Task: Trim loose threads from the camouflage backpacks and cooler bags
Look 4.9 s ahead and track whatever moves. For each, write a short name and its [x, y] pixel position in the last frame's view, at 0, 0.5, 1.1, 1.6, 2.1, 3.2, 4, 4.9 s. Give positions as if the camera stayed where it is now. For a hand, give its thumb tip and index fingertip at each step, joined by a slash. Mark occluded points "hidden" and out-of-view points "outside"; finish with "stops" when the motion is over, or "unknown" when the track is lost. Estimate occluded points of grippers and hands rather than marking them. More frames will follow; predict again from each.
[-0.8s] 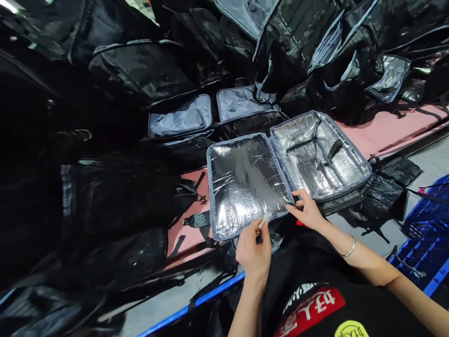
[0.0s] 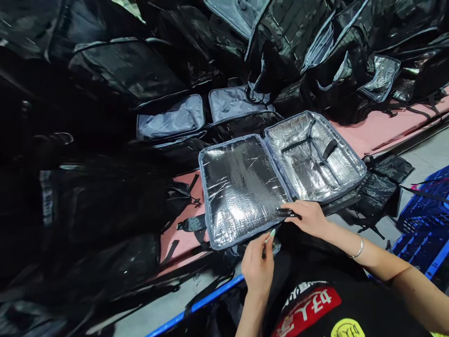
foil-lined camouflage cooler bag: [279, 178] [271, 179] [266, 175] [263, 173] [265, 172] [268, 171] [270, 178] [268, 181]
black thread snips with red ribbon: [289, 213] [272, 194] [258, 168] [253, 166] [253, 165] [251, 160] [260, 196] [258, 192]
left hand: [271, 240]/[270, 235] [253, 248]/[253, 247] [245, 200]/[247, 197] [243, 191]/[243, 192] [232, 203]/[237, 196] [216, 190]/[215, 192] [242, 221]/[240, 220] [245, 219]/[245, 220]
right hand: [286, 216]/[283, 205] [273, 195]/[273, 197] [256, 173]/[260, 176] [253, 171]/[257, 174] [254, 172]/[258, 175] [252, 167]/[255, 171] [262, 203]/[261, 198] [260, 200]/[263, 200]

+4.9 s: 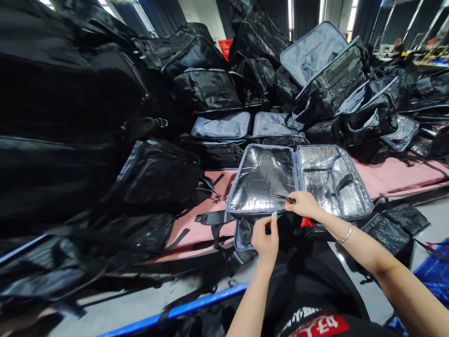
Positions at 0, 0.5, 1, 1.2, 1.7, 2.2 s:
black thread snips with red ribbon: [286, 199] [286, 198] [287, 198] [288, 198] [285, 204] [289, 189]
left hand: [271, 220]/[270, 221] [275, 217]/[275, 219] [261, 218]/[259, 221] [262, 219]/[261, 222] [256, 228]/[253, 231] [255, 228]/[253, 226]
right hand: [287, 207]/[289, 208] [287, 207]/[288, 208] [288, 206]/[289, 207] [288, 206]/[289, 208] [284, 208]/[287, 208] [284, 196]/[287, 198]

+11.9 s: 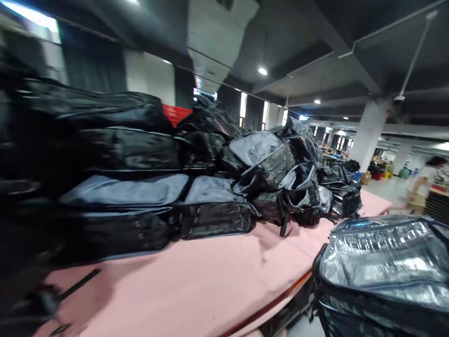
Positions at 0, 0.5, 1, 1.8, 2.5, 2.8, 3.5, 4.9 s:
foil-lined camouflage cooler bag: hidden hidden [215, 299] [222, 294] [216, 292] [215, 291] [216, 288] [209, 291]
black thread snips with red ribbon: hidden hidden hidden outside outside [311, 336] outside outside

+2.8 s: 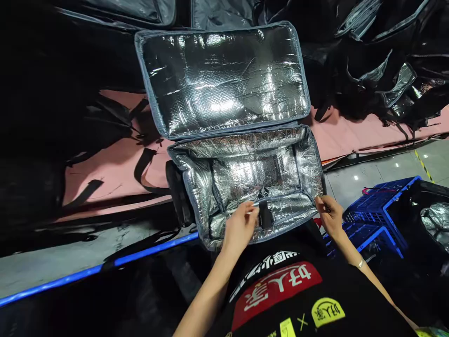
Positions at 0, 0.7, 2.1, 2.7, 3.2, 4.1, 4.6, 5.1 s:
black thread snips with red ribbon: [324, 206] [276, 204] [267, 207] [274, 215] [272, 200] [270, 198] [276, 229] [271, 208]
right hand: [317, 201]/[321, 213] [279, 209]/[273, 204] [267, 210]/[265, 207] [268, 219]/[270, 217] [273, 202]/[271, 197] [273, 200]/[270, 198] [273, 239]/[266, 231] [271, 212]/[272, 208]

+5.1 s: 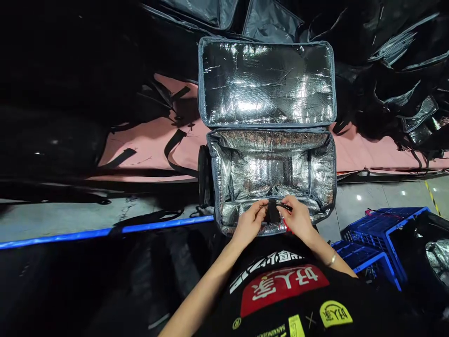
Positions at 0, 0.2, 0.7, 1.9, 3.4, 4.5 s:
foil-lined camouflage cooler bag: [269, 140] [269, 144] [270, 156] [264, 131] [260, 160] [267, 169]
black thread snips with red ribbon: [283, 205] [337, 204] [341, 196] [352, 179] [300, 141] [302, 185]
left hand: [265, 209]/[268, 203] [236, 209]/[238, 199] [205, 195]/[197, 187] [196, 177]/[184, 167] [281, 234]/[272, 225] [276, 176]/[276, 183]
right hand: [282, 209]/[283, 205] [327, 201]/[329, 197] [334, 192]/[333, 188] [344, 176]/[342, 167] [292, 135]/[282, 148] [302, 191]/[299, 187]

